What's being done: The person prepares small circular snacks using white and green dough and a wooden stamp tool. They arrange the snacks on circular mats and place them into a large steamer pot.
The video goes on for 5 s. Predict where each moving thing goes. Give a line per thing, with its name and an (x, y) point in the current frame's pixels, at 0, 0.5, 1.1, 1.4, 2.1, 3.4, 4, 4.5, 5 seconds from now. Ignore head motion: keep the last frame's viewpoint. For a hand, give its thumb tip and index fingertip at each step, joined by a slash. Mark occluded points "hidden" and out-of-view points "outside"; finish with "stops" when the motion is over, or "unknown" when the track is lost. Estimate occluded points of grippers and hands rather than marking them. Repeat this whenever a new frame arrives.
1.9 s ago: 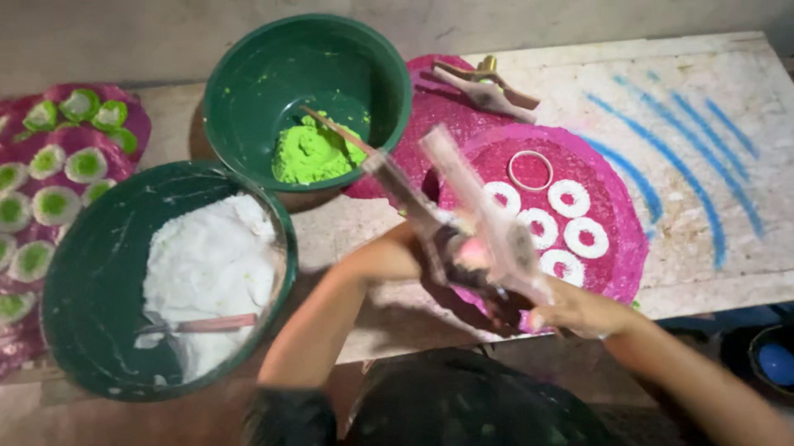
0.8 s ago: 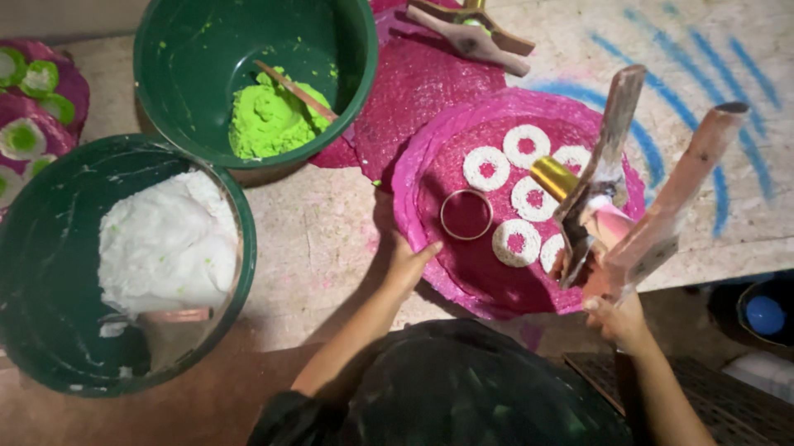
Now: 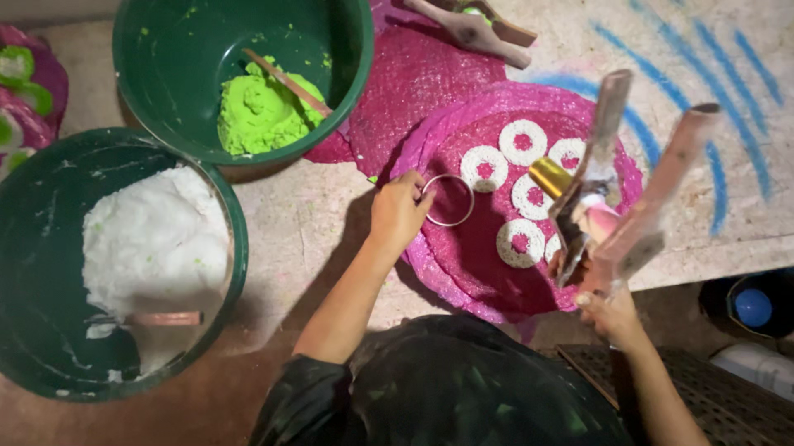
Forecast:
wooden dough press with dark metal-lined handle and wide brass nozzle: (602, 221) (459, 178) (418, 142) (417, 120) (500, 162) (620, 216) (464, 199) (430, 178) (430, 165)
round pink mesh mat with raised rim: (514, 201) (514, 201) (514, 201) (514, 201) (514, 201) (521, 199) (506, 187) stops
left hand: (430, 188)/(420, 185) (375, 137)/(418, 97) (345, 124)/(361, 118) (358, 113)/(376, 107) (419, 142)/(433, 127) (423, 239)/(408, 212) (356, 136)/(411, 109) (329, 136)/(353, 143) (346, 126)/(363, 136)
right hand: (583, 294)/(593, 261) (550, 203)/(519, 245) (489, 174)/(510, 222) (496, 164)/(515, 199) (569, 187)/(559, 217) (674, 262)/(596, 244) (543, 202)/(528, 245) (482, 185)/(501, 215) (482, 180)/(496, 185)

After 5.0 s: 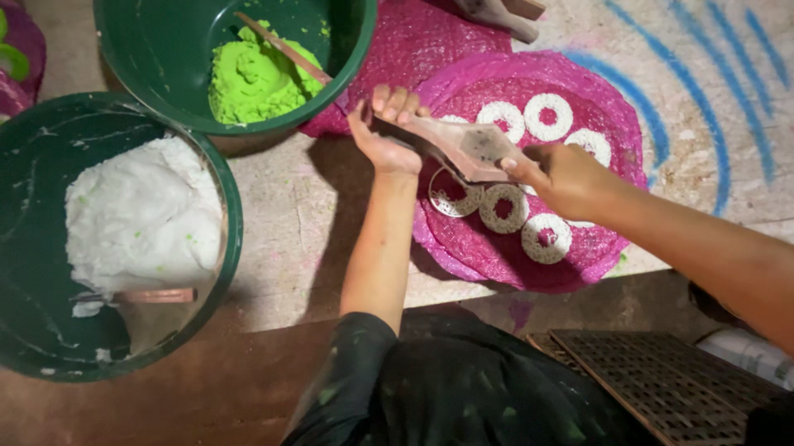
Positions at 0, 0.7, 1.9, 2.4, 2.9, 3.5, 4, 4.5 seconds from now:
wooden dough press with dark metal-lined handle and wide brass nozzle: (471, 151) (535, 130) (426, 2) (414, 15) stops
wooden dough press with green stains and narrow brass nozzle: (496, 12) (496, 12) (496, 12) outside (518, 98) (463, 141) (478, 127) (465, 103)
thin white ring mold: (455, 191) (455, 191) (359, 213) (351, 195) (345, 221) stops
left hand: (359, 101)/(378, 113) (426, 133)/(435, 115) (385, 231)/(339, 189) (393, 198)/(356, 159) (353, 54)/(421, 32) (372, 82)/(394, 94) (361, 53)/(399, 70) (375, 36)/(393, 48)
right hand: (506, 164)/(516, 169) (590, 139)/(594, 169) (443, 29)/(459, 3) (512, 9)/outside (562, 131)/(539, 177) (514, 163)/(528, 194) (529, 149)/(515, 176) (506, 115)/(508, 144)

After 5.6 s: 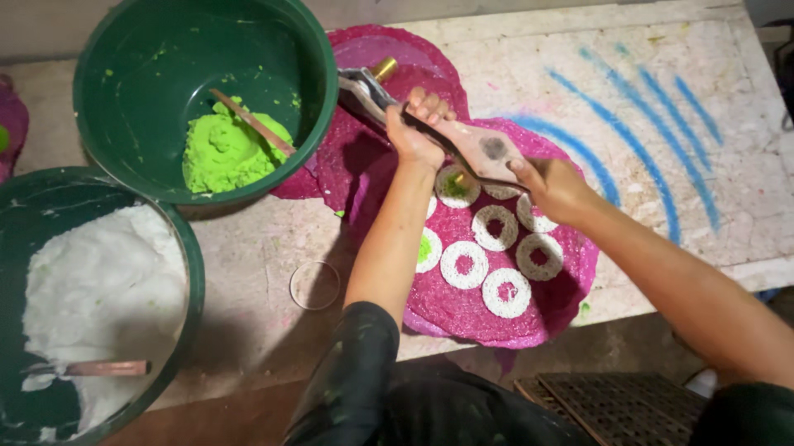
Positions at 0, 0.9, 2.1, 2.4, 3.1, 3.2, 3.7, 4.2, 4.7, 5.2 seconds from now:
wooden dough press with green stains and narrow brass nozzle: (484, 152) (548, 189) (514, 224) (533, 228) (431, 424) outside outside (4, 268) (127, 92) (134, 91)
wooden-handled spatula with green dough residue: (253, 121) (253, 121) (253, 121) (253, 121) (253, 121) (253, 121) (253, 121) (253, 121) (266, 84) (268, 114)
left hand: (401, 99)/(414, 106) (474, 119)/(484, 133) (438, 153)/(454, 169) (464, 207)/(485, 216) (500, 427)/outside outside outside/(207, 421) (24, 287)/(109, 268) (164, 88)/(142, 66) (169, 84)/(134, 63)
right hand: (510, 166)/(511, 178) (572, 206)/(568, 218) (548, 241)/(547, 255) (565, 253)/(555, 264) (495, 432)/(502, 347) outside/(452, 407) outside/(280, 445) (197, 150)/(175, 143) (280, 97)/(273, 72) (277, 121)/(254, 122)

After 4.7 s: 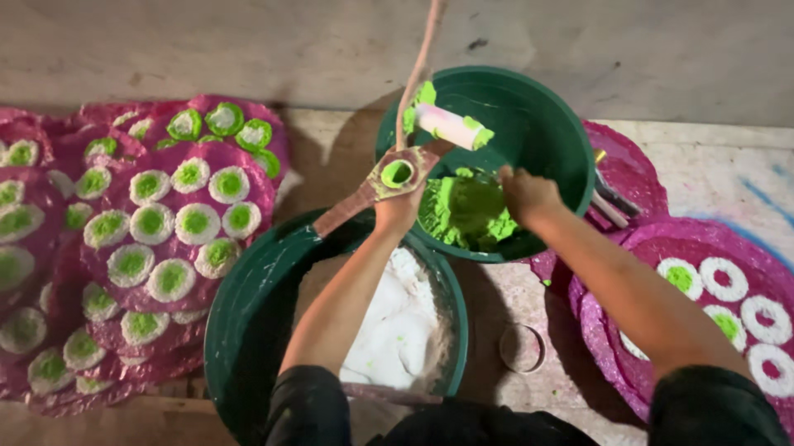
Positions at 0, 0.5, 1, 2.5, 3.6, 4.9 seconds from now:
wooden dough press with green stains and narrow brass nozzle: (398, 171) (409, 173) (416, 166) (469, 167) (465, 148) (670, 423)
wooden-handled spatula with green dough residue: (496, 180) (489, 204) (549, 244) (508, 173) (516, 210) (512, 280)
left hand: (424, 172)/(413, 152) (435, 172)/(413, 151) (443, 163)/(427, 152) (483, 175)/(479, 152) (486, 154)/(468, 123) (629, 418)/(633, 375)
right hand: (507, 194)/(503, 170) (500, 214)/(470, 207) (567, 252)/(551, 244) (539, 180)/(527, 175) (539, 222)/(531, 202) outside

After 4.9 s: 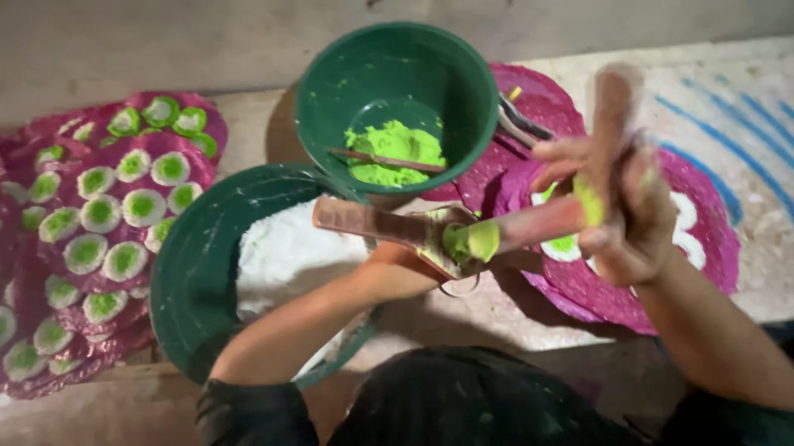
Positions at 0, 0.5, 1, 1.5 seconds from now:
wooden dough press with green stains and narrow brass nozzle: (469, 239) (581, 358) (684, 329) (644, 301)
left hand: (477, 268)/(477, 233) (591, 370)/(588, 349) (567, 281)/(623, 215) (549, 229)/(565, 236)
right hand: (576, 234)/(616, 160) (609, 396)/(628, 358) (765, 346)/(704, 391) (690, 321)/(690, 368)

